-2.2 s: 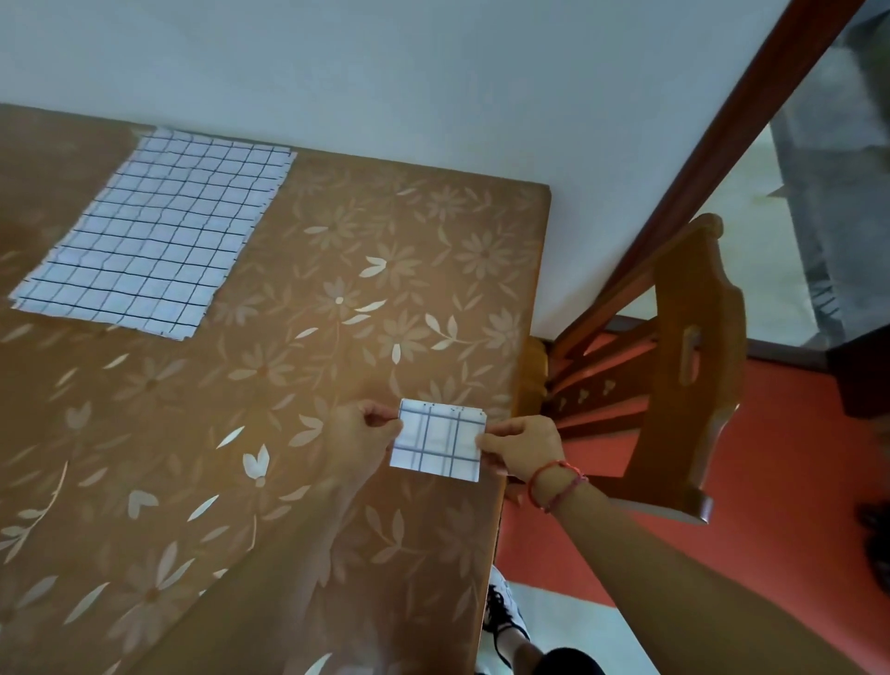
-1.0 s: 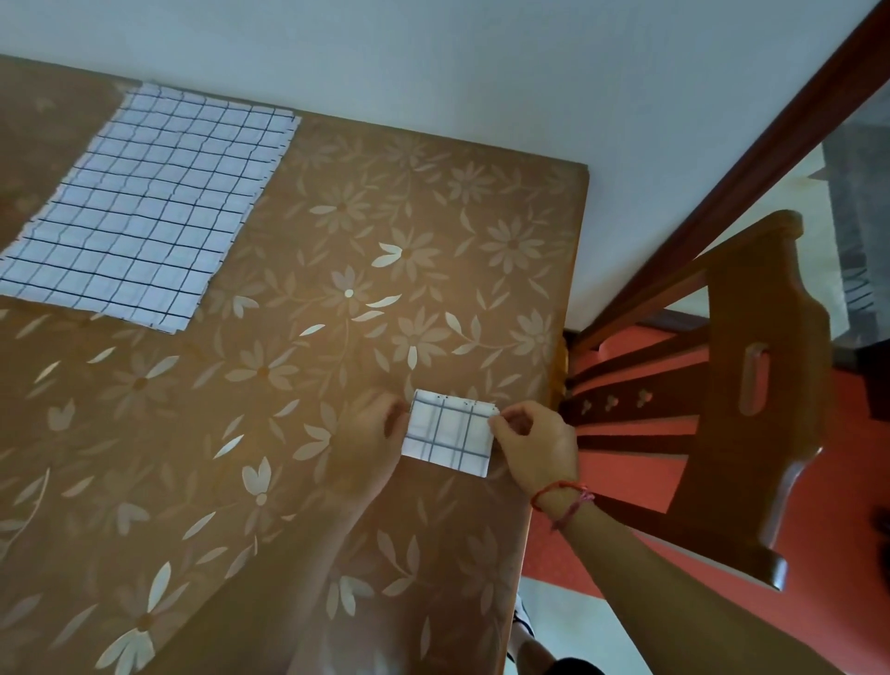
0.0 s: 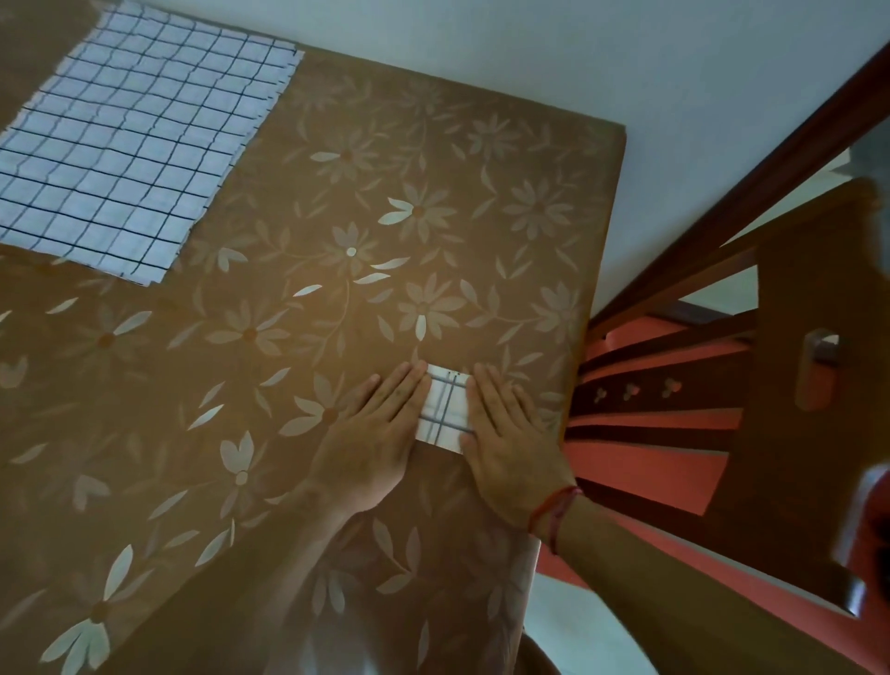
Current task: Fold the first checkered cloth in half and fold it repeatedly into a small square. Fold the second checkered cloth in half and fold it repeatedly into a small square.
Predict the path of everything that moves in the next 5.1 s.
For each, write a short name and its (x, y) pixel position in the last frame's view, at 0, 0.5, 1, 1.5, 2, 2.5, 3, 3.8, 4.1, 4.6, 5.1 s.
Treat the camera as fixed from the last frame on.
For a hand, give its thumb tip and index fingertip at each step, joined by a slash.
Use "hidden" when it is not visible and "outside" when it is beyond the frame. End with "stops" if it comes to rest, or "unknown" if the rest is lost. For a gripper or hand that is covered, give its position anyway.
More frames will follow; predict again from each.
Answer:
white checkered cloth: (451, 411) (451, 411) (462, 419) (462, 414) (459, 411) (471, 404) stops
white checkered cloth: (139, 139) (139, 139) (139, 139) (139, 139) (139, 139) (139, 139) (139, 139) (139, 139) (139, 139) (139, 139) (112, 169)
left hand: (410, 421)/(421, 375) (407, 484)/(415, 431) (393, 393)/(420, 392) (397, 404)/(428, 401) (400, 398)/(426, 396) (375, 406)/(396, 393) (165, 461)/(159, 427) outside (67, 311)/(51, 296) (117, 259)/(77, 228) (102, 275)/(117, 279)
right hand: (470, 429)/(476, 377) (500, 440)/(509, 390) (528, 396)/(498, 397) (536, 401)/(513, 412) (534, 408)/(504, 407) (535, 408)/(505, 425) (334, 408)/(347, 332) (125, 317)/(124, 258) (169, 268)/(166, 230) (149, 258)/(139, 207) (166, 272)/(143, 233)

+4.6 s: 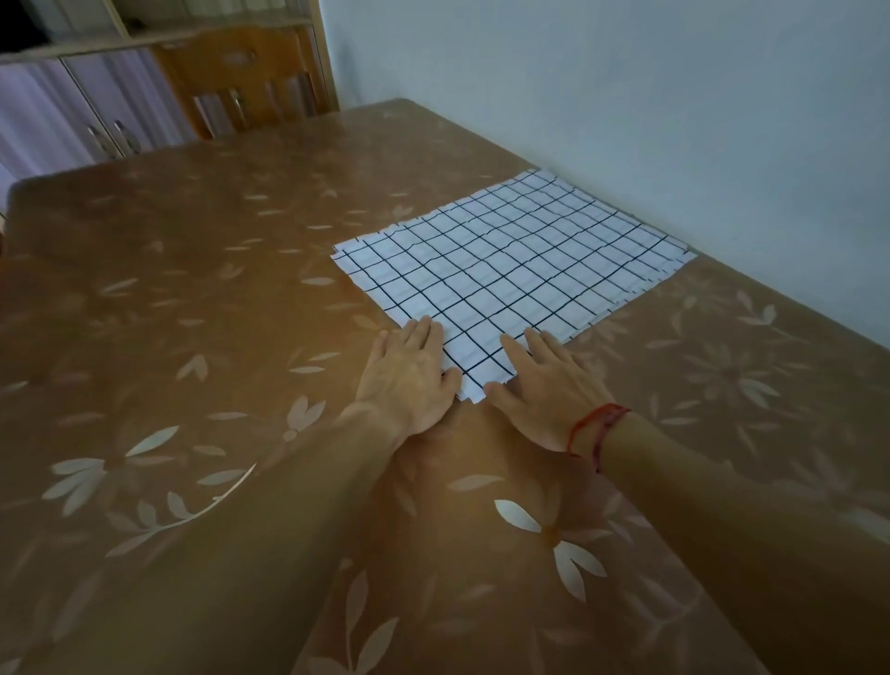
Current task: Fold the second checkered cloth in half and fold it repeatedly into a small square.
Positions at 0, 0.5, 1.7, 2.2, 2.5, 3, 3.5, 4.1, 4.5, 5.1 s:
white checkered cloth: (512, 270) (486, 279) (461, 349) (477, 424) (451, 542) outside outside outside outside outside
white cloth with black grid: hidden hidden (325, 329) (456, 263) (473, 346) stops
left hand: (457, 361)/(440, 316) (437, 370)/(441, 378) (391, 521)/(404, 504) (292, 636)/(286, 616) unknown
right hand: (488, 379)/(504, 326) (495, 401)/(495, 352) (519, 526)/(507, 461) (577, 647)/(571, 597) outside outside outside (596, 638)/outside outside/(582, 610) outside

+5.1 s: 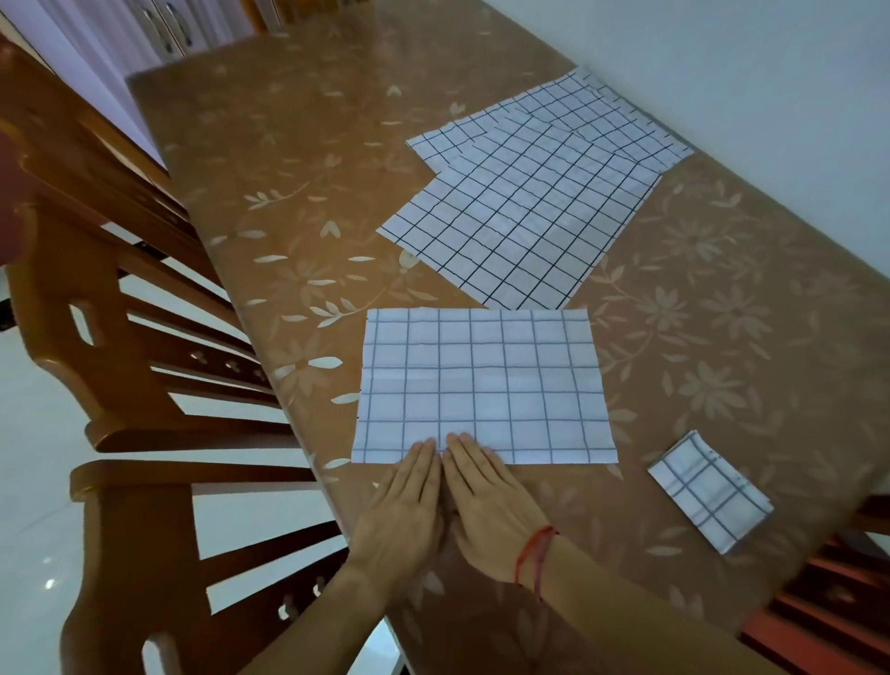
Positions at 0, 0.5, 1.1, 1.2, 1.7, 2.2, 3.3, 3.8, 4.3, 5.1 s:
white checkered cloth: (483, 384) (483, 384) (483, 384) (483, 384) (483, 384) (481, 384) (514, 436) (508, 458) (503, 480) (496, 438)
left hand: (437, 501)/(430, 458) (387, 512)/(370, 479) (388, 501)/(368, 463) (389, 502)/(370, 464) (387, 503)/(371, 471) (385, 504)/(367, 476) (451, 512)/(481, 447) unknown
right hand: (454, 509)/(452, 459) (426, 518)/(438, 464) (561, 514)/(580, 458) (562, 512)/(583, 459) (587, 409)/(598, 415) (586, 360)/(595, 373) (578, 503)/(586, 513) unknown

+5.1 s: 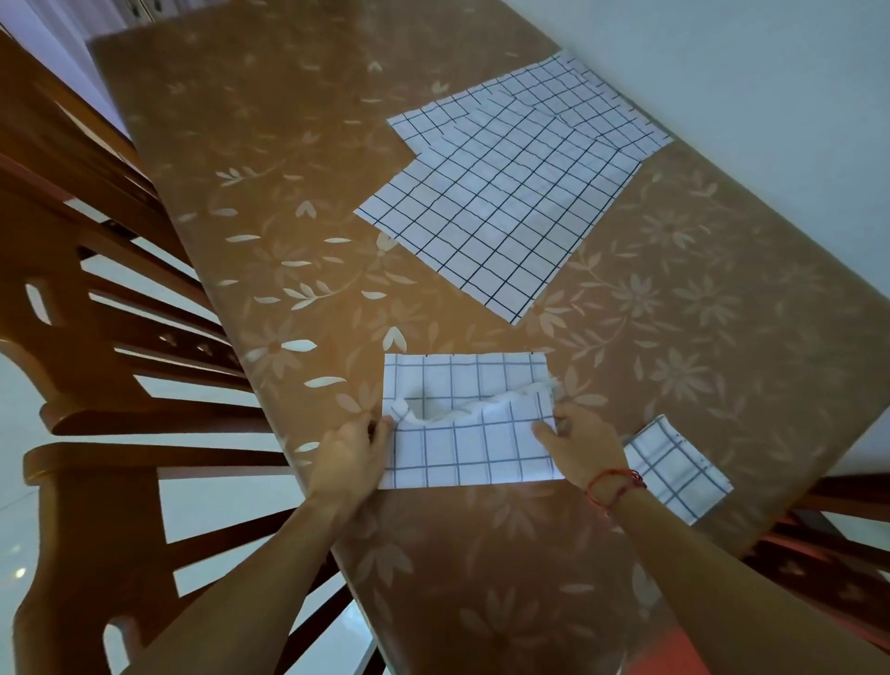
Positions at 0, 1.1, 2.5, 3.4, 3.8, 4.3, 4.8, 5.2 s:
white checkered cloth: (470, 422) (467, 418) (467, 418) (467, 418) (467, 418) (471, 415) (502, 415) (508, 455)
left hand: (384, 412)/(382, 443) (455, 532)/(454, 500) (409, 524)/(401, 476) (408, 521)/(401, 474) (407, 522)/(401, 474) (409, 521)/(403, 476) (444, 495)/(437, 432) (438, 519)/(448, 463)
right hand: (538, 420)/(561, 440) (504, 465)/(508, 433) (434, 541)/(445, 478) (525, 479)/(537, 448) (545, 389)/(548, 411) (528, 394)/(538, 404) (541, 448)/(549, 451) (519, 515)/(518, 521)

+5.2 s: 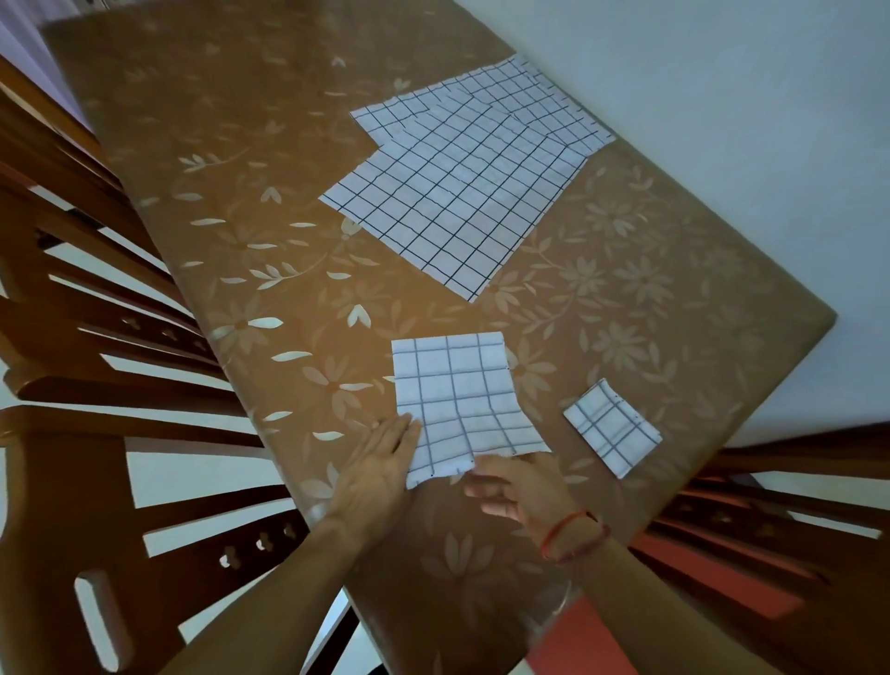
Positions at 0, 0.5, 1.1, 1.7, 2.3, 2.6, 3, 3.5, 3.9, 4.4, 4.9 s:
white checkered cloth: (460, 406) (451, 452) (445, 412) (440, 396) (436, 384) (436, 384) (436, 384) (436, 384) (435, 393) (444, 390) (452, 424)
left hand: (400, 475)/(410, 426) (382, 543)/(398, 466) (389, 443)/(385, 432) (383, 433)/(380, 402) (389, 420)/(384, 382) (389, 423)/(385, 383) (391, 424)/(385, 382) (392, 423)/(384, 386) (392, 423)/(385, 387) (397, 429)/(393, 385) (424, 479)/(428, 431)
right hand: (473, 462)/(472, 469) (530, 487)/(505, 458) (499, 439)/(507, 451) (486, 412)/(502, 386) (401, 420)/(407, 380) (422, 421)/(437, 373) (468, 424)/(486, 377) (468, 403)/(469, 354) (474, 399)/(467, 374) (483, 384)/(493, 394) (484, 448)/(482, 445)

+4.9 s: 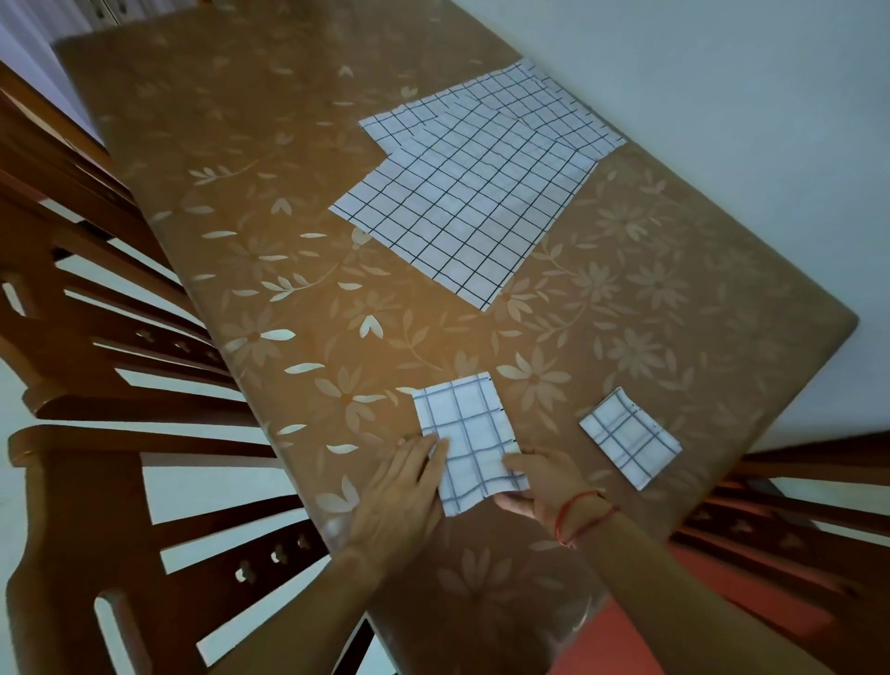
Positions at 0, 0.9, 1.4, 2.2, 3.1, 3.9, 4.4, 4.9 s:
white checkered cloth: (470, 441) (460, 457) (453, 427) (443, 421) (443, 421) (447, 429) (443, 417) (413, 470)
left hand: (440, 493)/(443, 444) (416, 498)/(426, 470) (413, 450)/(409, 432) (415, 447)/(414, 414) (410, 453)/(412, 411) (413, 425)/(432, 389) (414, 389)/(409, 374) (404, 419)/(406, 438)
right hand: (501, 461)/(499, 458) (508, 488)/(494, 473) (488, 440)/(490, 425) (445, 432)/(435, 393) (475, 438)/(474, 397) (465, 437)/(461, 388) (460, 395)/(461, 406) (443, 418)/(441, 419)

